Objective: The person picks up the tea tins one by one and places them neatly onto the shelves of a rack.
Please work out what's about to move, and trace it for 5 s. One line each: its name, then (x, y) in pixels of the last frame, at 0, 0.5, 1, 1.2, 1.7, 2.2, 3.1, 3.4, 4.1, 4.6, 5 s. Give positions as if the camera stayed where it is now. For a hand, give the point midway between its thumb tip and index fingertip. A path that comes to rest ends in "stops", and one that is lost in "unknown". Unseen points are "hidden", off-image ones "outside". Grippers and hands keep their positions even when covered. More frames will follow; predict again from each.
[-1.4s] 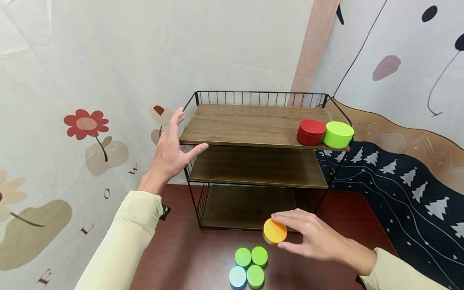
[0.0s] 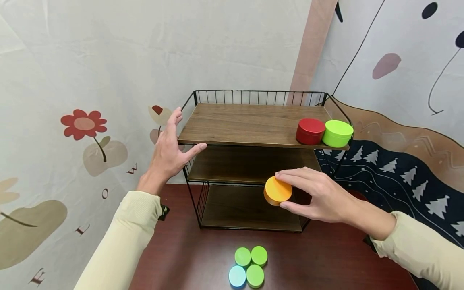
orange round tea tin: (278, 191) (280, 166) (283, 145) (285, 141) (289, 128) (289, 128) (286, 131) stops
right hand: (272, 193) (275, 167) (278, 145) (279, 142) (284, 129) (284, 128) (281, 129) (282, 127) (289, 138) (289, 164) (282, 186)

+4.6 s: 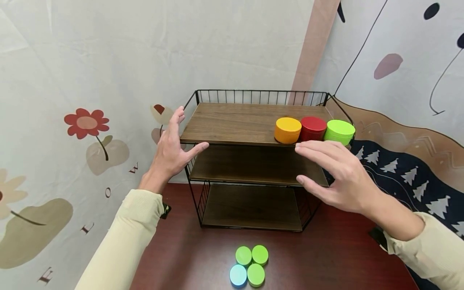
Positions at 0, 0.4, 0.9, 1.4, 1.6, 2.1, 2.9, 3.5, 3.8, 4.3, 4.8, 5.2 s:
right hand: (291, 164) (284, 186) (276, 205) (268, 221) (266, 226) (261, 237) (259, 249) (257, 253) (256, 252) (253, 255) stops

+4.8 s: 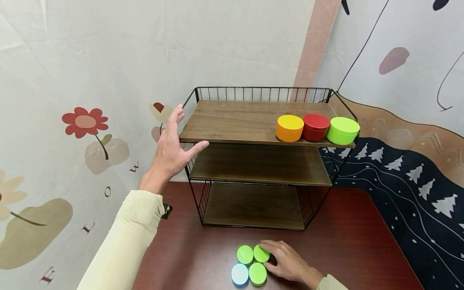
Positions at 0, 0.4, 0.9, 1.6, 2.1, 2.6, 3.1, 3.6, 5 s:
lime green round tea tin: (262, 254) (262, 253) (263, 252) (262, 248) (262, 244) (262, 239) (261, 236) (261, 228) (261, 195)
right hand: (254, 255) (255, 255) (256, 252) (255, 250) (256, 245) (255, 242) (255, 238) (256, 230) (256, 197)

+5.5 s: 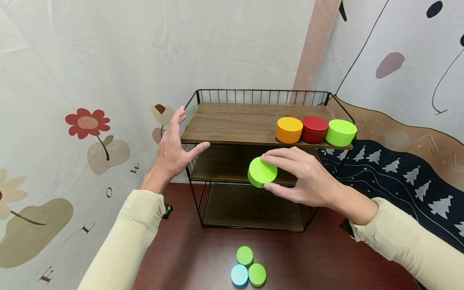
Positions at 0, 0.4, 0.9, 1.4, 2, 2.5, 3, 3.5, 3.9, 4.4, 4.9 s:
lime green round tea tin: (262, 172) (265, 154) (266, 137) (267, 128) stops
right hand: (258, 174) (260, 154) (262, 137) (263, 128) (258, 126) (257, 126) (260, 123) (260, 142) (260, 168) (255, 200) (252, 218)

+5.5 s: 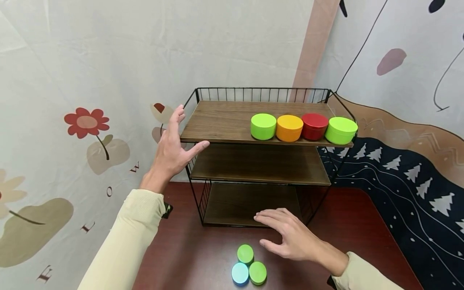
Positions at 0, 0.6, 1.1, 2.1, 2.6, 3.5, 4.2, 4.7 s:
right hand: (251, 231) (248, 246) (249, 259) (251, 272) (250, 276) (250, 275) (251, 275) (250, 270)

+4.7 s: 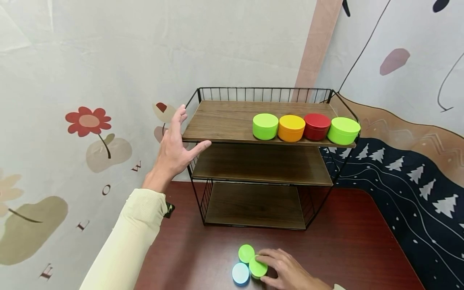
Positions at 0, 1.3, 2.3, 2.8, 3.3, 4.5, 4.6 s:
lime green round tea tin: (258, 267) (255, 253) (253, 240) (251, 233) (250, 225) (246, 190) (244, 185)
right hand: (251, 270) (248, 256) (247, 244) (245, 238) (243, 229) (240, 194) (239, 190)

